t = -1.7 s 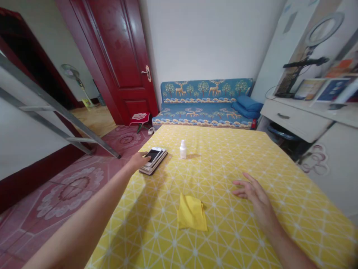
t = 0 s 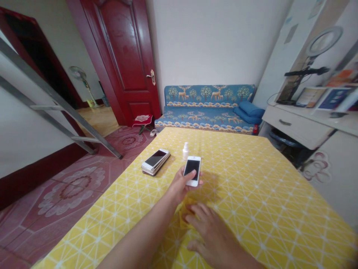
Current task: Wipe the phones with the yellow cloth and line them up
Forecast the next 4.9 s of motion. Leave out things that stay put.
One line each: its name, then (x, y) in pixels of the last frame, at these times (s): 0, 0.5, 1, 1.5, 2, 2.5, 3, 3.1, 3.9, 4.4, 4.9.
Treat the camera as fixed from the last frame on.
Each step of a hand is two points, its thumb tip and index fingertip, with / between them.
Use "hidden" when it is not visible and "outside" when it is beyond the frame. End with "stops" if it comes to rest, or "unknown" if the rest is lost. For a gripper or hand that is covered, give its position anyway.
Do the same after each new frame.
yellow cloth: (185, 213) (232, 190) (205, 190) (228, 180) (226, 185) (212, 189) (215, 187) (217, 186) (232, 188) (225, 187) (214, 190)
small white phone: (192, 170) (204, 176) (212, 179) (221, 193) (220, 199) (215, 179) (206, 178) (207, 179) (216, 201) (216, 190) (206, 179)
left hand: (198, 172)/(196, 169) (199, 173)/(209, 174) (208, 182)/(211, 183) (217, 190)/(227, 192) (220, 196)/(228, 194) (216, 189)/(218, 183) (203, 178)/(207, 173) (204, 179)/(207, 176) (217, 193)/(219, 201) (216, 190)/(219, 191) (210, 183)/(206, 183)
right hand: (190, 238)/(183, 217) (236, 187)/(235, 190) (211, 199)/(204, 192) (232, 186)/(228, 176) (233, 191)/(229, 177) (220, 198)/(212, 185) (220, 195)/(212, 184) (222, 195)/(214, 183) (234, 191)/(228, 187) (229, 193)/(224, 188) (218, 198)/(216, 196)

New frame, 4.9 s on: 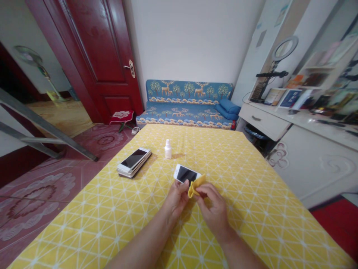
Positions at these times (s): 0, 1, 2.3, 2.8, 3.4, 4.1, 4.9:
yellow cloth: (195, 186) (187, 194) (189, 201) (200, 205) stops
small white phone: (187, 176) (200, 181) (178, 167) (222, 159) (219, 159) (215, 157) (213, 155)
left hand: (191, 180)/(188, 180) (190, 177)/(210, 189) (186, 176)/(176, 159) (200, 189)/(200, 177) (201, 188)/(205, 184) stops
right hand: (199, 195)/(197, 193) (193, 198)/(187, 192) (189, 196)/(188, 187) (223, 164)/(220, 167) (222, 160)/(225, 162) (213, 159)/(221, 160) (207, 163)/(209, 156)

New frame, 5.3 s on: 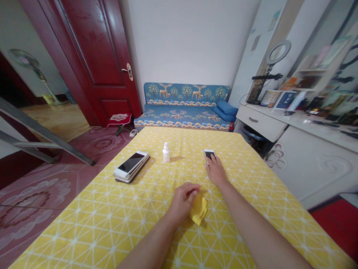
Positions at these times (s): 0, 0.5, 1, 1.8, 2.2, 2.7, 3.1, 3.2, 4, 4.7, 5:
yellow cloth: (199, 209) (180, 205) (183, 208) (191, 196) (194, 195) (200, 190) (189, 185) (181, 187) (200, 179) (189, 191) (189, 184)
medium white phone: (131, 163) (131, 163) (135, 160) (171, 168) (178, 180) (182, 182) (186, 177) (183, 176) (193, 195) (188, 179) (180, 174)
left hand: (199, 191)/(203, 189) (166, 173)/(170, 167) (134, 166)/(126, 159) (163, 179)/(170, 163) (178, 188)/(175, 172) (187, 184)/(186, 178) (182, 180)/(191, 180) (181, 181)/(190, 182) (192, 189)/(201, 189) (187, 182)/(192, 181) (176, 175)/(183, 175)
right hand: (207, 164)/(206, 157) (176, 213)/(178, 202) (178, 212)/(177, 203) (191, 197)/(189, 198) (195, 197)/(192, 194) (200, 184)/(200, 186) (191, 192)/(185, 186) (182, 202)/(174, 196) (202, 183)/(200, 170) (191, 195)/(185, 182) (189, 198)/(181, 186)

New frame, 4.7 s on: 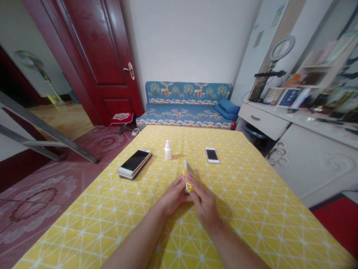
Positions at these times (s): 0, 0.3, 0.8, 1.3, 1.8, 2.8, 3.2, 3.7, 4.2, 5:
yellow cloth: (190, 187) (190, 180) (188, 179) (205, 176) (213, 176) (203, 178) (188, 185) (192, 182) (188, 199) (188, 199)
medium white phone: (189, 175) (182, 171) (185, 172) (191, 183) (189, 185) (192, 191) (184, 172) (177, 173) (181, 179) (231, 159)
left hand: (188, 178)/(193, 177) (178, 171)/(184, 171) (182, 175)/(186, 172) (189, 181)/(191, 172) (188, 180)/(192, 176) (191, 181)/(202, 200) (183, 175)/(192, 179) (171, 168)/(182, 167) (186, 177)/(182, 168) (190, 181)/(190, 172)
right hand: (192, 191)/(186, 177) (190, 193)/(182, 181) (193, 192)/(187, 178) (207, 180)/(206, 168) (216, 176)/(212, 173) (202, 180)/(197, 175) (189, 193)/(183, 184) (195, 187)/(192, 185) (189, 188)/(188, 180) (238, 162)/(236, 161)

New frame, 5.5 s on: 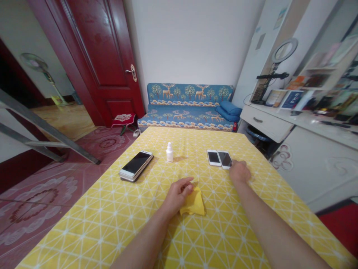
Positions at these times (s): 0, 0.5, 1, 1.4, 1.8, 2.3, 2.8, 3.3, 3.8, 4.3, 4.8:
yellow cloth: (194, 203) (194, 203) (186, 198) (187, 197) (187, 198) (202, 189) (208, 182) (188, 186) (206, 177) (200, 180) (183, 193)
large white phone: (136, 163) (136, 163) (136, 163) (141, 162) (143, 163) (174, 169) (188, 179) (188, 175) (193, 192) (193, 195) (190, 177)
left hand: (194, 186)/(194, 179) (192, 182)/(192, 176) (145, 164)/(136, 151) (144, 168)/(131, 159) (144, 172)/(133, 161) (177, 175)/(175, 175) (187, 184)/(189, 175) (180, 176)/(189, 180) (192, 190)/(200, 182) (193, 188)/(199, 185) (183, 177)/(191, 182)
right hand: (234, 163)/(232, 163) (206, 174)/(204, 178) (183, 205)/(183, 198) (183, 202)/(182, 198) (183, 202)/(183, 198) (197, 186)/(195, 190) (207, 183)/(204, 179) (190, 196)/(179, 184) (207, 184)/(205, 169) (204, 190)/(197, 176) (189, 202)/(179, 188)

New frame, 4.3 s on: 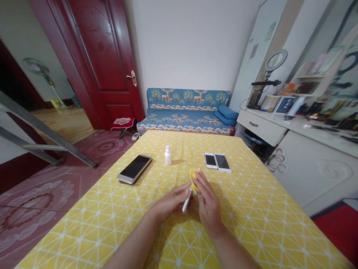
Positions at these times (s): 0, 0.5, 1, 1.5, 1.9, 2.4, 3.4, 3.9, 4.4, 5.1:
yellow cloth: (194, 179) (178, 190) (183, 187) (186, 185) (198, 179) (213, 185) (198, 182) (179, 194) (188, 189) (185, 190)
large white phone: (189, 196) (186, 178) (177, 174) (183, 175) (190, 187) (194, 195) (190, 196) (182, 176) (181, 181) (177, 177)
left hand: (189, 190)/(196, 187) (181, 179)/(188, 185) (172, 175)/(181, 174) (179, 180)/(183, 174) (185, 185)/(190, 179) (193, 196)/(196, 183) (189, 184)/(199, 200) (178, 176)/(191, 184) (175, 177)/(187, 176) (177, 178)/(173, 165)
right hand: (200, 192)/(194, 178) (186, 203)/(176, 189) (188, 201)/(178, 189) (193, 197)/(187, 183) (202, 189)/(198, 179) (214, 185)/(211, 185) (199, 189)/(194, 182) (182, 203)/(177, 192) (193, 194)/(188, 187) (190, 194)/(186, 184)

